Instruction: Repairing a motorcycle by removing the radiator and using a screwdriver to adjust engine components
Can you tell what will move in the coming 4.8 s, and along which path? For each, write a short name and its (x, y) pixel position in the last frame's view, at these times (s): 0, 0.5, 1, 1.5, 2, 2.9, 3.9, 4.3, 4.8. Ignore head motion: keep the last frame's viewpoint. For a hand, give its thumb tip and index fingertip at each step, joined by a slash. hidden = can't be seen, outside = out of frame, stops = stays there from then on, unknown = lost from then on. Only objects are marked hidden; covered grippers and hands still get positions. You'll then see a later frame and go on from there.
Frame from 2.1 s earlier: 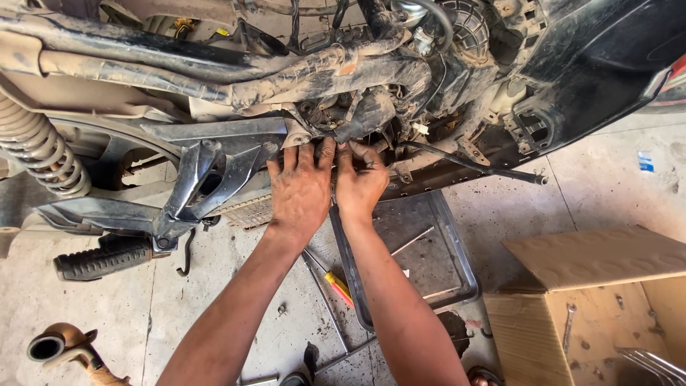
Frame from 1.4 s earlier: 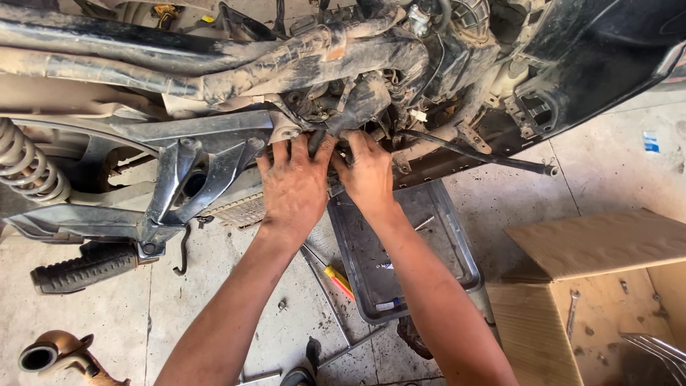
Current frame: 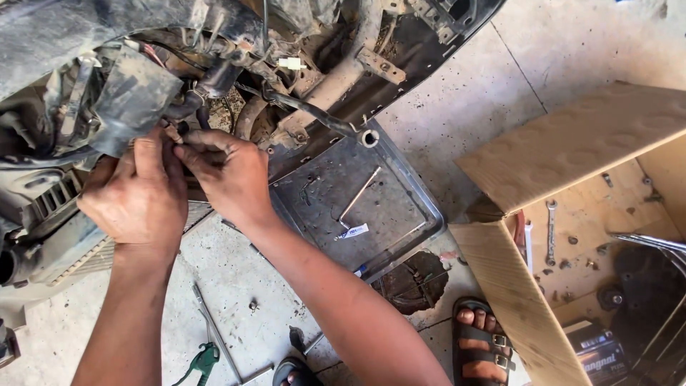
long screwdriver with yellow and red handle: (279, 259) (279, 259) (275, 256) (288, 272) (316, 244) (287, 215) (288, 200) (290, 203) (291, 196)
left hand: (162, 141)/(154, 119) (163, 134)/(152, 130) (169, 146)/(174, 132) (167, 146)/(169, 118) (162, 145)/(164, 121) (196, 139)/(162, 118) (155, 139)/(160, 113) (158, 144)/(163, 127) (151, 138)/(150, 114)
right hand: (186, 160)/(188, 139) (202, 137)/(199, 125) (290, 278)/(287, 272) (304, 293)/(303, 282) (329, 281)/(333, 262) (310, 263)/(315, 235) (345, 230)/(328, 225) (349, 230)/(327, 244) (330, 257)/(334, 225)

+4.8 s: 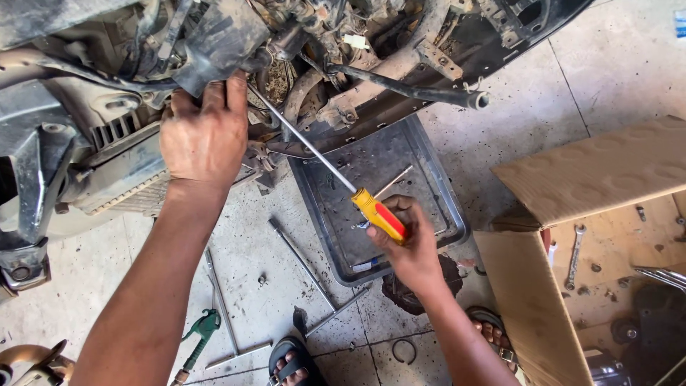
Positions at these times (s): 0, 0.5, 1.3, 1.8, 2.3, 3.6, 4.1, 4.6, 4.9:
long screwdriver with yellow and red handle: (336, 174) (343, 166) (353, 158) (348, 167) (355, 161) (343, 170) (351, 158) (348, 159) (354, 161)
left hand: (218, 94)/(223, 70) (225, 91)/(227, 64) (224, 97)/(230, 73) (227, 109)/(230, 79) (222, 106)/(222, 83) (224, 104)/(230, 85) (222, 97)/(224, 84) (225, 101)/(228, 87) (216, 103)/(221, 81)
right hand: (370, 236)/(376, 207) (385, 214)/(402, 188) (396, 205)/(399, 188) (402, 210)/(405, 190) (408, 191)/(393, 201) (408, 191)/(398, 205) (392, 218)/(404, 181) (410, 201)/(391, 180) (408, 194)/(395, 187)

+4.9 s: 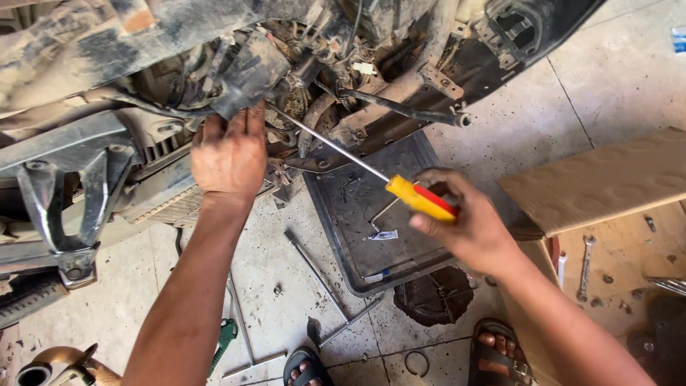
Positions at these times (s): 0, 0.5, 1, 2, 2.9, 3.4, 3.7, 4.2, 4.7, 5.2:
long screwdriver with yellow and red handle: (371, 169) (373, 159) (374, 154) (373, 158) (377, 146) (376, 139) (384, 145) (372, 172) (371, 230) (387, 266)
left hand: (249, 119)/(254, 100) (249, 121)/(252, 99) (251, 120)/(253, 100) (248, 118)/(249, 101) (257, 114)/(255, 98) (253, 118)/(251, 100) (256, 115)/(257, 97) (248, 120)/(249, 87) (275, 235)/(271, 227) (292, 187)/(285, 179)
right hand: (421, 199)/(408, 194) (417, 215)/(425, 176) (422, 206)/(431, 169) (413, 194)/(405, 171) (427, 168)/(427, 168) (431, 161)/(402, 131) (424, 171)/(426, 152) (397, 218)/(395, 222) (385, 263)/(396, 259) (371, 291)/(376, 303)

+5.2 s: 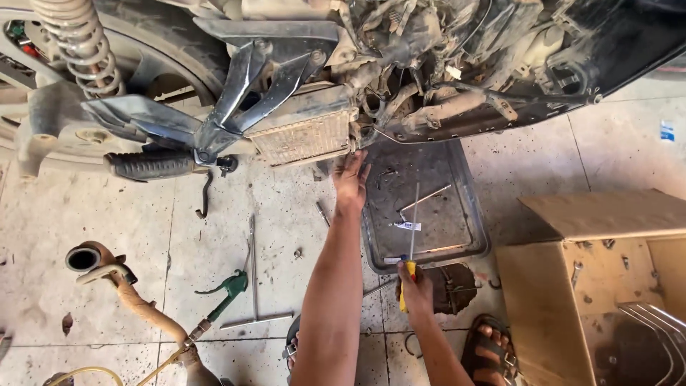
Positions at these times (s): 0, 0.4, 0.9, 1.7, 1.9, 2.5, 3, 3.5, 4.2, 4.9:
long screwdriver with yellow and red handle: (411, 253) (413, 253) (393, 250) (394, 241) stops
dusty motorcycle radiator: (302, 131) (302, 131) (302, 131) (306, 127) (310, 125) (307, 129) (295, 132) (289, 129) (317, 124) (311, 128)
left hand: (358, 158)/(351, 150) (351, 151)/(353, 149) (351, 152)/(350, 150) (307, 160)/(298, 156) (307, 160)/(289, 158) (312, 154)/(295, 154) (269, 148)/(257, 146) (274, 145)/(258, 149) (280, 151)/(265, 151) (271, 146)/(257, 146)
right hand: (399, 267)/(399, 280) (399, 267)/(398, 283) (381, 265)/(392, 264) (371, 142)/(374, 143) (368, 143)/(373, 146) (357, 155)/(360, 161) (371, 218)/(375, 215) (336, 203)/(338, 200) (336, 143)/(333, 150) (335, 145)/(333, 153)

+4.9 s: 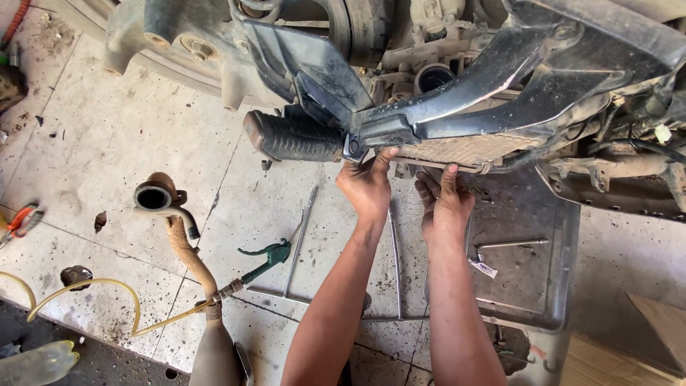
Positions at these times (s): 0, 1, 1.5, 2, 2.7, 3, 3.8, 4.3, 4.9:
long screwdriver with yellow and red handle: (446, 278) (446, 278) (446, 278) (445, 257) (461, 271) (480, 279) (463, 285) (470, 276) (458, 294)
dusty motorcycle radiator: (463, 148) (436, 137) (461, 157) stops
left hand: (393, 143)/(376, 136) (370, 146)/(380, 146) (381, 153)/(386, 168) (430, 204)/(417, 197) (467, 189)/(459, 178) (471, 183)/(468, 182) (469, 184)/(468, 181) (472, 181)/(469, 182) (445, 188)/(445, 181)
right hand: (456, 167)/(445, 171) (535, 296)/(528, 299) (487, 277)/(486, 276) (441, 277)/(448, 272) (454, 297)/(460, 290) (476, 311)/(474, 305) (454, 337)/(473, 319) (463, 328)/(480, 309) (458, 333)/(491, 316)

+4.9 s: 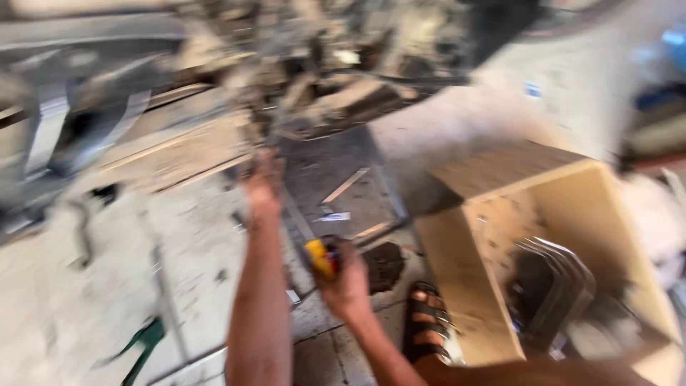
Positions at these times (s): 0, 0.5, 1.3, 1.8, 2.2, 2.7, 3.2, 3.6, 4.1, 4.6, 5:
long screwdriver with yellow and red handle: (312, 240) (318, 234) (327, 224) (322, 218) (322, 215) (323, 216) (313, 215) (322, 208) (317, 207) (323, 208) (322, 215)

